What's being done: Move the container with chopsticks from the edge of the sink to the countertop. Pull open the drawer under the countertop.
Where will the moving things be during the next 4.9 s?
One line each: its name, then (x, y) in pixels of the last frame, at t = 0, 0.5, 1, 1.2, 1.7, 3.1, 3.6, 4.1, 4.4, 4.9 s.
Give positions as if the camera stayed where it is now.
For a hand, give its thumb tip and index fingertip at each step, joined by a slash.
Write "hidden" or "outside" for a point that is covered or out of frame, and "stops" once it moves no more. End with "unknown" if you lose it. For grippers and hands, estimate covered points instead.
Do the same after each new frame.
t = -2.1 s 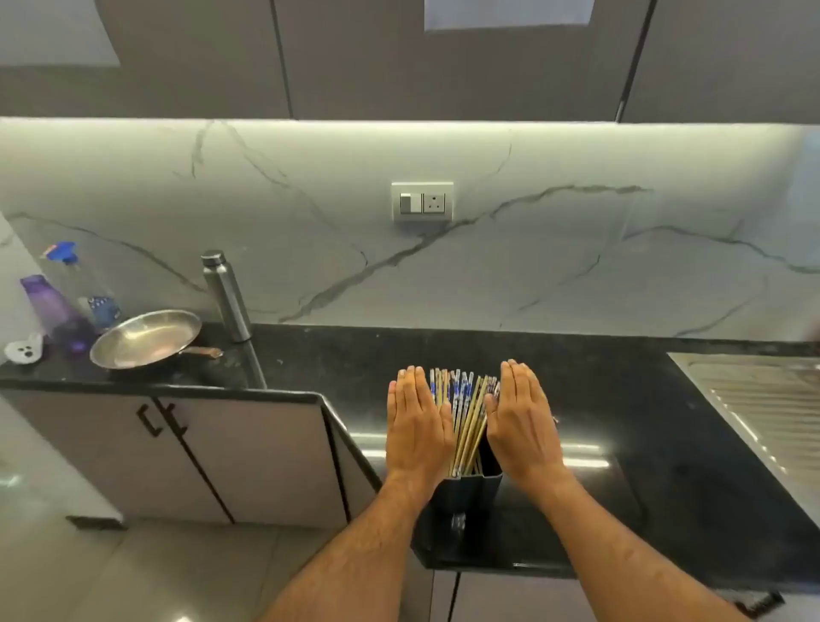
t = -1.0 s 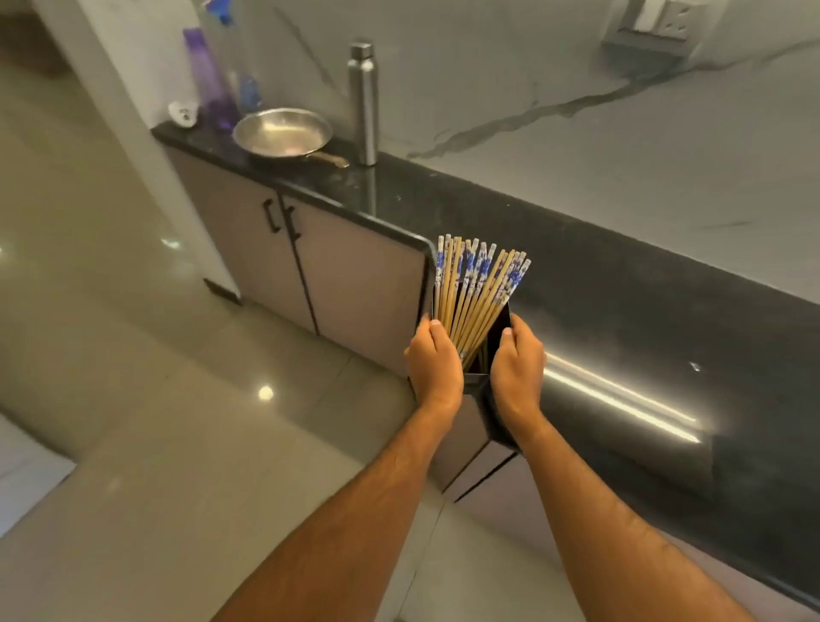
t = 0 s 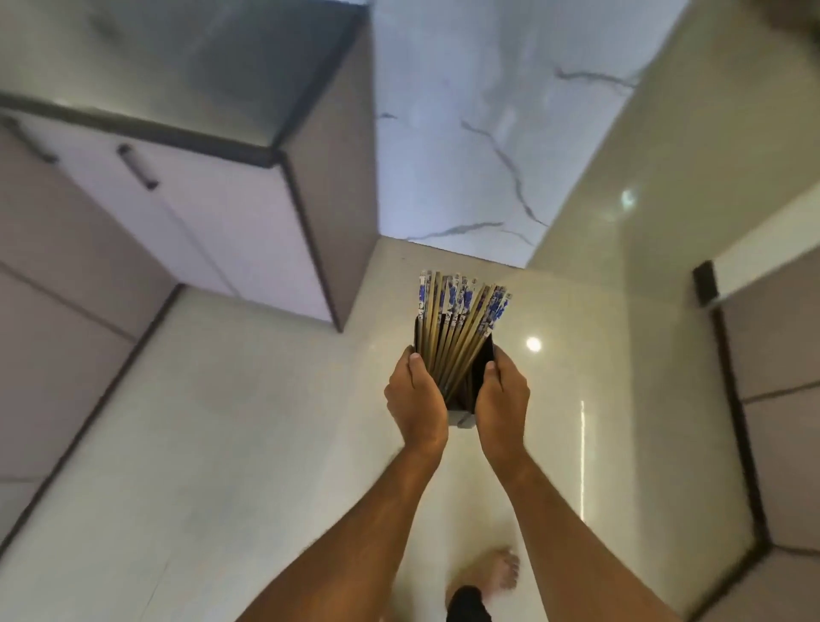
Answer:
dark plastic chopstick container: (456, 389) (59, 439) outside outside outside outside stops
left hand: (399, 358)/(422, 366) outside outside outside unknown
right hand: (482, 362)/(468, 341) (60, 385)/(39, 379) outside outside unknown

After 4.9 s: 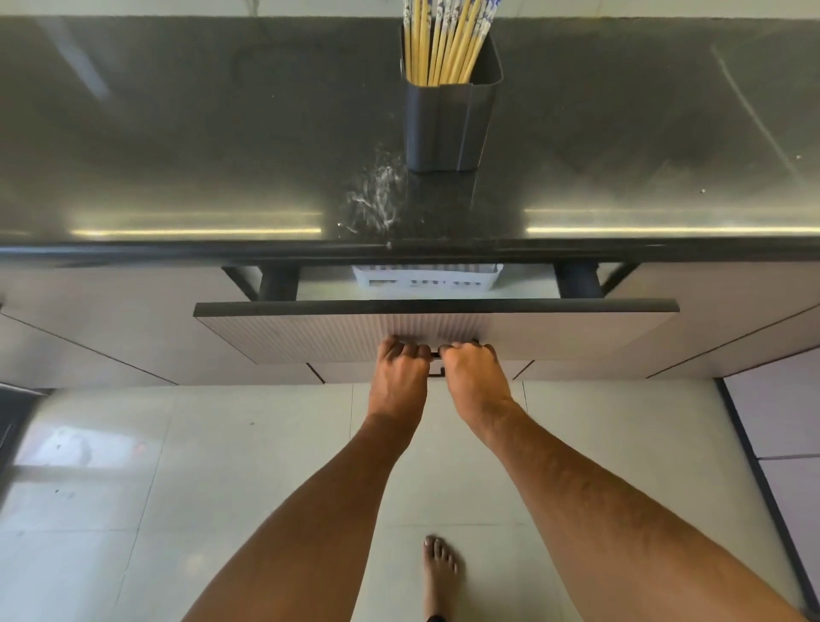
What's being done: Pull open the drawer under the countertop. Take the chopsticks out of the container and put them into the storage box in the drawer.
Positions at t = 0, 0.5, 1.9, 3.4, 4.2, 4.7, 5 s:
kitchen drawer with black handle: (436, 321) (439, 360) (438, 416) (448, 318) stops
left hand: (424, 389)/(427, 352) (425, 523)/(431, 481) outside outside outside/(421, 3) outside outside
right hand: (438, 371)/(442, 358) (448, 493)/(447, 465) outside (451, 8)/outside outside outside (412, 9)/(410, 0)

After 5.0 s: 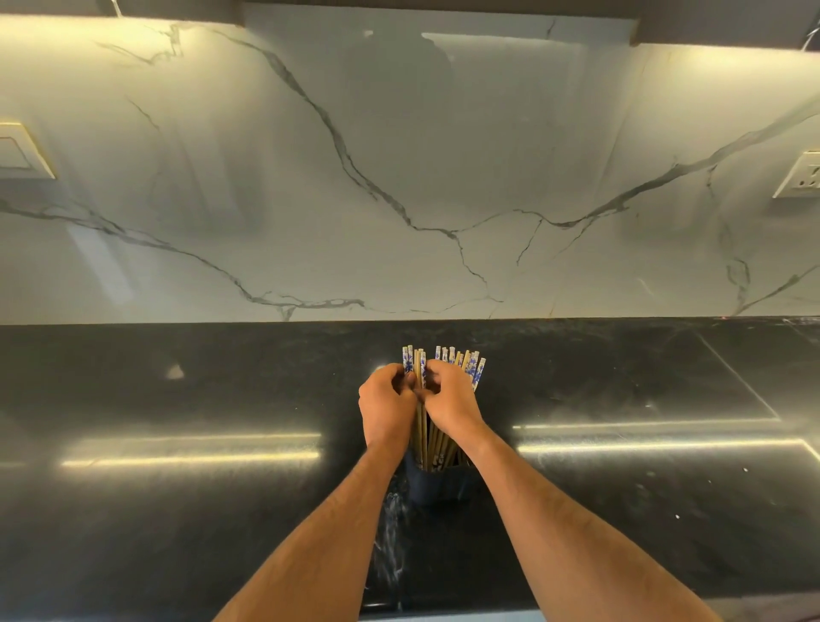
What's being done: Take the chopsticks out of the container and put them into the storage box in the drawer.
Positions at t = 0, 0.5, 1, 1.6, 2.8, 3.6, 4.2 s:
bunch of blue-tipped wooden chopsticks: (419, 400) (427, 392) (458, 390) (472, 466) (443, 495) (439, 501) (431, 520)
left hand: (407, 379)/(415, 379) (420, 352)/(418, 341) (460, 331)/(473, 323) (496, 414)/(497, 395) (480, 477)/(480, 473) (473, 467)/(478, 474) (447, 461)/(459, 484)
right hand: (417, 388)/(416, 385) (424, 354)/(424, 347) (454, 333)/(457, 315) (490, 386)/(491, 386) (499, 358)/(493, 368) (475, 375)/(472, 365) (598, 248)/(593, 240)

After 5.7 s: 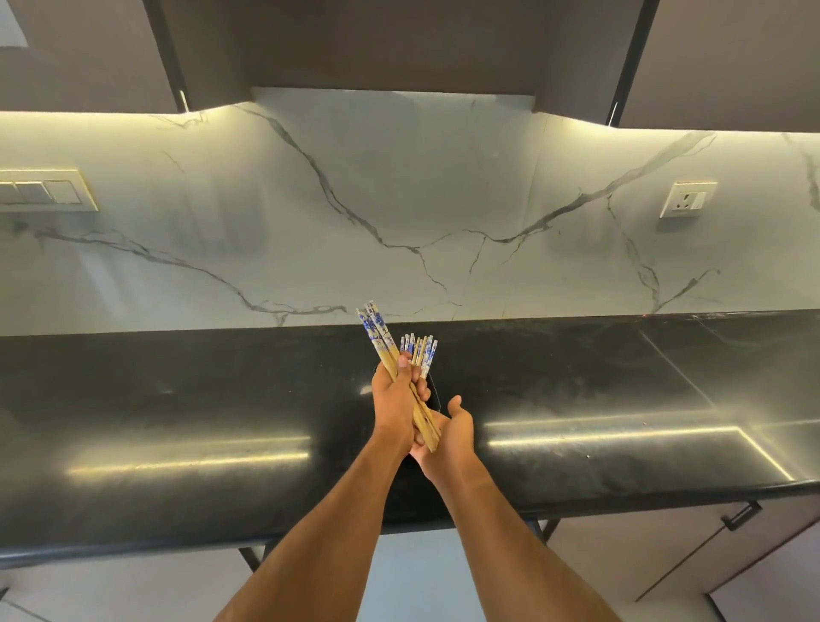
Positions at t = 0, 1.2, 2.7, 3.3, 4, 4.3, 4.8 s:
bunch of blue-tipped wooden chopsticks: (401, 377) (401, 465) outside outside outside stops
left hand: (403, 359)/(414, 362) (417, 474)/(412, 465) outside outside outside outside outside
right hand: (455, 394)/(408, 405) (430, 469)/(424, 461) (504, 616)/outside outside outside outside outside

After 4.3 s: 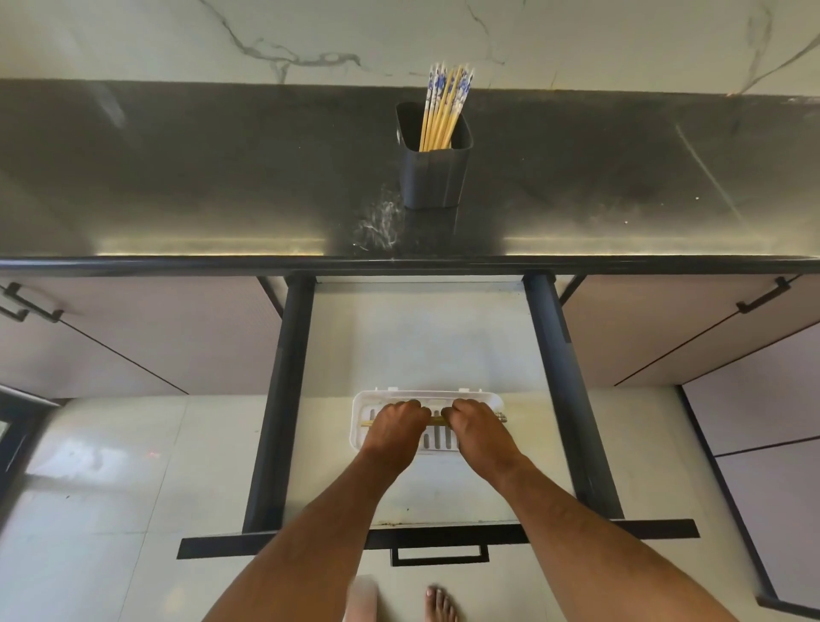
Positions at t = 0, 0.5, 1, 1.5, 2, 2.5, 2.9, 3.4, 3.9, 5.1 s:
bunch of blue-tipped wooden chopsticks: (434, 421) (430, 423) (426, 427) (425, 428) (426, 438) (428, 441) stops
left hand: (414, 421)/(422, 418) (400, 427)/(404, 418) (395, 423)/(401, 421) (393, 423)/(400, 423) (390, 430)/(397, 427) (400, 421)/(401, 432) (399, 423)/(399, 433) (398, 422)/(400, 431) (344, 403)/(352, 407) (353, 407)/(368, 435)
right hand: (456, 423)/(444, 416) (452, 430)/(453, 422) (449, 426)/(446, 427) (450, 424)/(447, 420) (461, 438)/(453, 440) (465, 428)/(453, 439) (465, 428)/(456, 438) (466, 430)/(455, 439) (472, 393)/(470, 397) (492, 437)/(497, 435)

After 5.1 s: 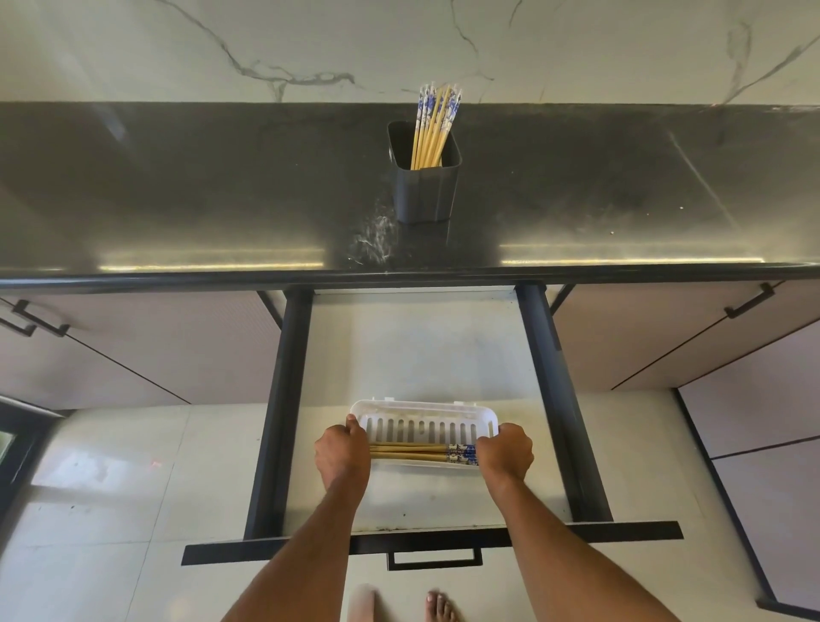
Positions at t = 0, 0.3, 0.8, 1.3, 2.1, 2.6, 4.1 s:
bunch of blue-tipped wooden chopsticks: (433, 127) (433, 127) (433, 127) (433, 127) (434, 134) (435, 123) (441, 105)
left hand: (349, 415)/(364, 443) (356, 412)/(351, 422) (375, 311)/(352, 285) (400, 130)/(392, 123) (424, 97)/(427, 107) (419, 89)/(426, 97) (429, 84)/(408, 61)
right hand: (485, 443)/(490, 441) (480, 417)/(493, 420) (453, 328)/(482, 296) (442, 154)/(452, 133) (442, 104)/(445, 102) (448, 86)/(451, 87) (424, 106)/(410, 107)

